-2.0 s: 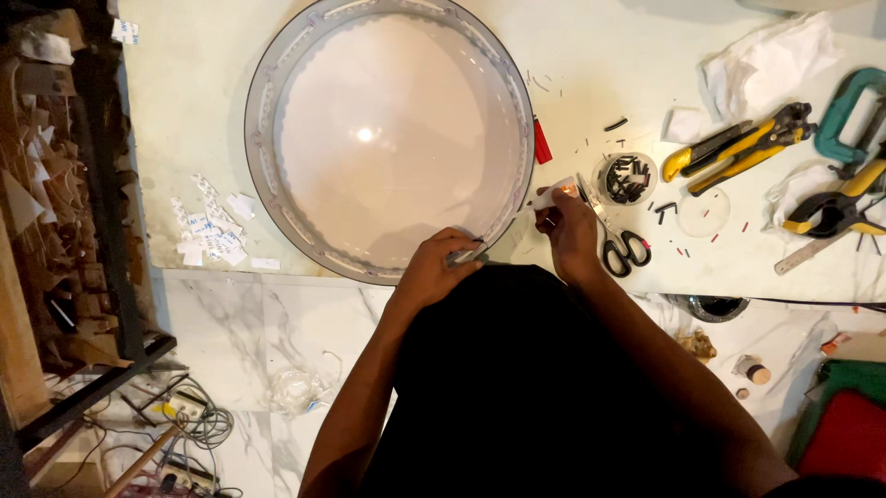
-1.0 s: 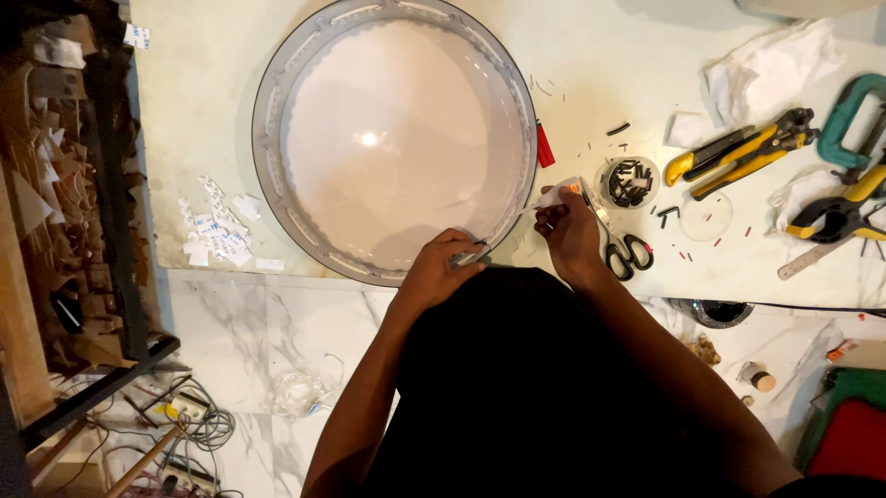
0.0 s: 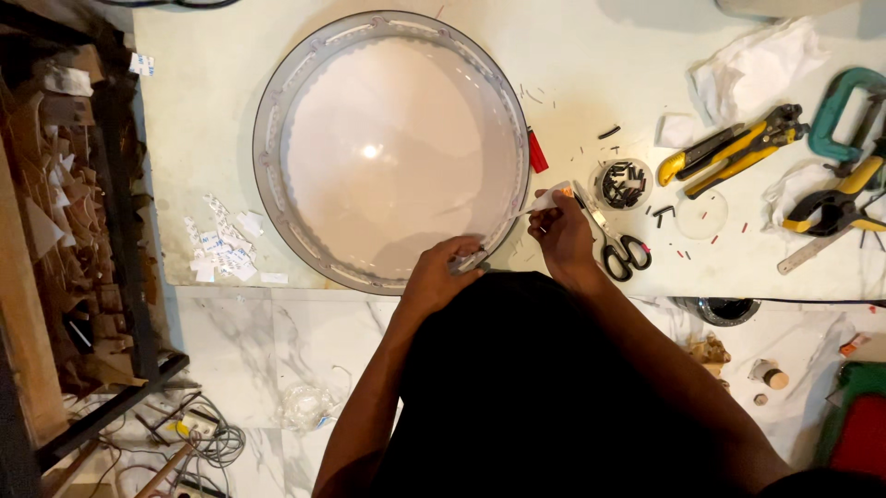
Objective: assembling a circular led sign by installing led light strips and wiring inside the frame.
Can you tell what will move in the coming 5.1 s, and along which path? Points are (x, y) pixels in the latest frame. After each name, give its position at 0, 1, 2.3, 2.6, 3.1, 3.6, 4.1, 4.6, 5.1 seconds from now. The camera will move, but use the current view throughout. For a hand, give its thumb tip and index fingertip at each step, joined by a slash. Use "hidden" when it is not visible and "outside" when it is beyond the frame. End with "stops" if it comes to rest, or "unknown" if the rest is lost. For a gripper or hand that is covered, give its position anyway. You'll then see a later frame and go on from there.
round LED sign frame: (390, 152) (391, 154) (392, 155) (390, 155) (394, 161) (392, 170) (398, 166) (398, 181) (398, 181)
small white glue applicator: (554, 198) (550, 201) hidden hidden hidden hidden (667, 218) (719, 204) (702, 349)
left hand: (485, 275)/(478, 241) (483, 273)/(478, 234) (482, 273)/(478, 239) (481, 274)/(476, 243) (484, 275)/(476, 243) (477, 270)/(475, 238) (476, 263)/(473, 231) (519, 226)/(520, 214) (605, 391)/(528, 340)
right hand: (557, 194)/(537, 194) (554, 191)/(536, 205) (549, 225)/(533, 237) (635, 192)/(632, 185) (633, 192)/(636, 181) (651, 195)/(636, 193) (671, 214)/(662, 208) (716, 217)/(709, 222) (731, 333)/(746, 332)

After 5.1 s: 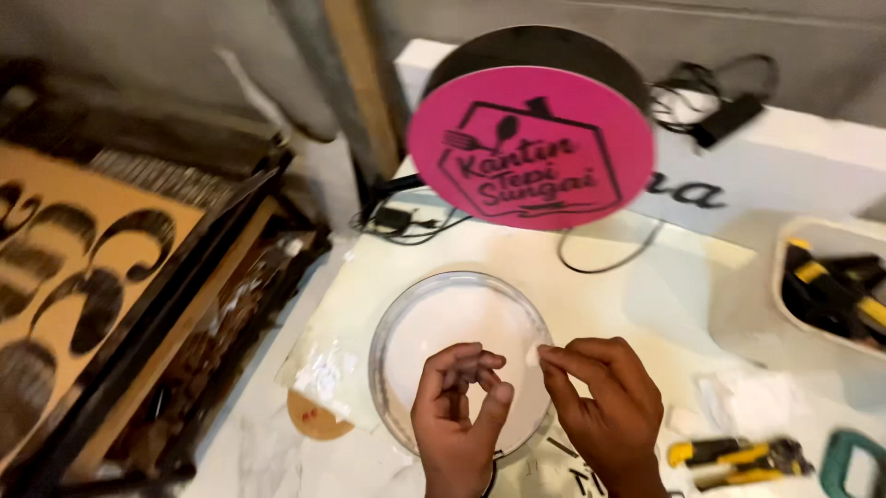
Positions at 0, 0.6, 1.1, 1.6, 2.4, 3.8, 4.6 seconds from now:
small white glue applicator: (534, 356) (420, 354) (404, 369) (395, 373) (428, 393) (484, 402) (445, 426)
left hand: (507, 383)/(481, 352) (417, 365)/(383, 352) (396, 380)/(362, 366) (383, 386)/(353, 369) (427, 413)/(394, 410) (482, 414)/(438, 385) (437, 431)/(394, 421)
right hand: (548, 355)/(546, 348) (431, 349)/(425, 346) (421, 354)/(412, 333) (416, 362)/(407, 324) (451, 387)/(483, 365) (504, 412)/(523, 397) (478, 419)/(483, 391)

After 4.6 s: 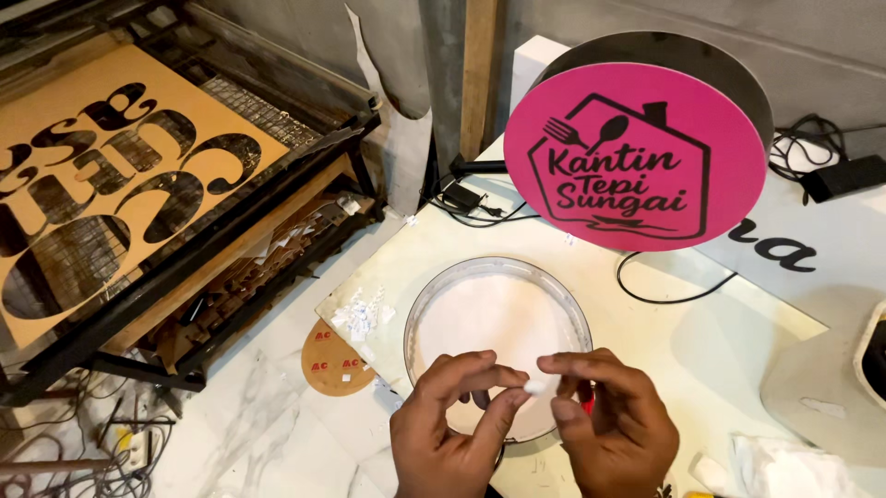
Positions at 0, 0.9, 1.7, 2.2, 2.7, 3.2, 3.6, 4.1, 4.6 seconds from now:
small white glue applicator: (534, 386) (556, 390) (555, 386) (550, 387) (530, 380) (533, 388) (536, 383) (547, 378) (541, 377)
left hand: (520, 389)/(489, 361) (543, 406)/(509, 369) (547, 398)/(517, 363) (537, 394)/(515, 353) (521, 391)/(499, 348) (518, 391)/(505, 349) (524, 387)/(507, 349) (536, 384)/(525, 347) (532, 384)/(523, 345)
right hand: (558, 396)/(573, 373) (566, 388)/(590, 361) (562, 401)/(604, 388) (570, 388)/(585, 370) (540, 388)/(571, 370) (548, 388)/(564, 375) (549, 386)/(567, 377) (558, 375)/(572, 365) (549, 374)/(560, 363)

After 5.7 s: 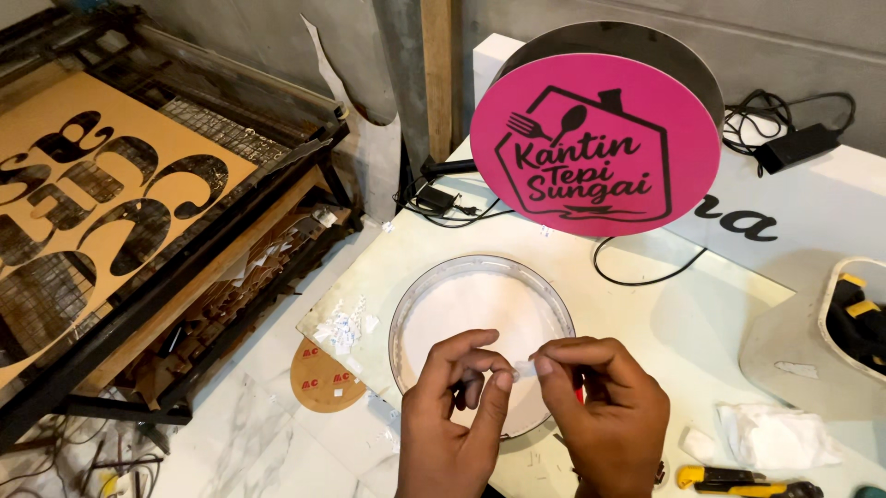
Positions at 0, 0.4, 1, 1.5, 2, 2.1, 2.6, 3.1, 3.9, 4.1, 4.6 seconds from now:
small white glue applicator: (525, 368) (523, 366) (526, 377) (542, 384) (631, 359) (672, 361) outside (658, 466) hidden hidden hidden
thin clear applicator tip: hidden hidden hidden (513, 378) (526, 373) (531, 373) (609, 435) (620, 438) (602, 422) (600, 420) (577, 407)
left hand: (506, 375)/(496, 340) (488, 370)/(481, 336) (510, 383)/(476, 342) (504, 383)/(472, 343) (520, 380)/(491, 343) (531, 383)/(506, 344) (606, 436)/(593, 402) (615, 439)/(607, 409) (602, 426)/(588, 392) (600, 426)/(586, 388) (573, 416)/(557, 380)
right hand: (543, 363)/(548, 358) (545, 360)/(558, 363) (534, 388)/(557, 398) (555, 392)/(581, 404) (657, 359)/(673, 375) (702, 360)/(714, 369) outside (658, 469)/(659, 464) (687, 438)/(677, 433) (653, 418)/(641, 414) (586, 419)/(584, 411)

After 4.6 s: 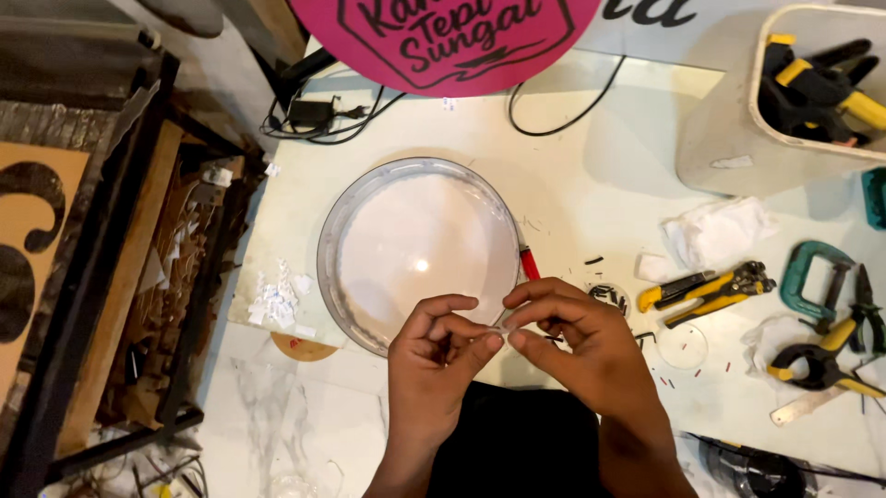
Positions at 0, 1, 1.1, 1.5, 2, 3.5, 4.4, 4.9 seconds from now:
thin clear applicator tip: (500, 328) (466, 327) (465, 326) (468, 332) (465, 336) (463, 337) (465, 343) (465, 345)
left hand: (499, 338)/(473, 304) (463, 333)/(461, 334) (461, 333)/(461, 334) (463, 337)/(463, 339) (460, 341)/(461, 343) (459, 343)/(462, 346) (461, 349)/(461, 351) (459, 350)/(460, 355)
right hand: (512, 339)/(508, 332) (509, 318)/(500, 296) (512, 321)/(498, 307) (501, 332)/(477, 323) (498, 334)/(473, 318) (499, 335)/(484, 310) (480, 356)/(467, 332) (476, 354)/(469, 343)

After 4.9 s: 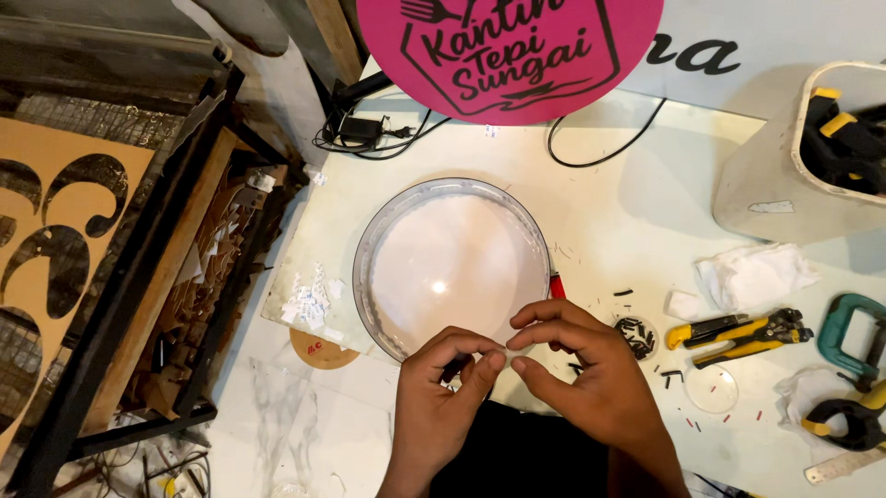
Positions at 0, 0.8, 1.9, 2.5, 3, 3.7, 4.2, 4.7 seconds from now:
round LED sign frame: (451, 277) (451, 277) (451, 277) (451, 277) (450, 274) (430, 235) (360, 238) (364, 242)
thin clear applicator tip: (507, 350) (518, 340) (509, 341) (512, 315) hidden hidden (604, 323) (587, 293)
left hand: (502, 354)/(501, 358) (481, 355)/(486, 308) (503, 349)/(503, 351) (405, 303)/(402, 286) (378, 311)/(369, 321) (305, 337)/(321, 336) (191, 437)/(152, 387) (214, 385)/(240, 389)
right hand: (516, 361)/(511, 348) (521, 346)/(522, 343) (519, 344)/(513, 339) (518, 318)/(517, 319) (522, 296)/(527, 299) (556, 291)/(557, 283) (614, 326)/(620, 314) (588, 299)/(595, 297)

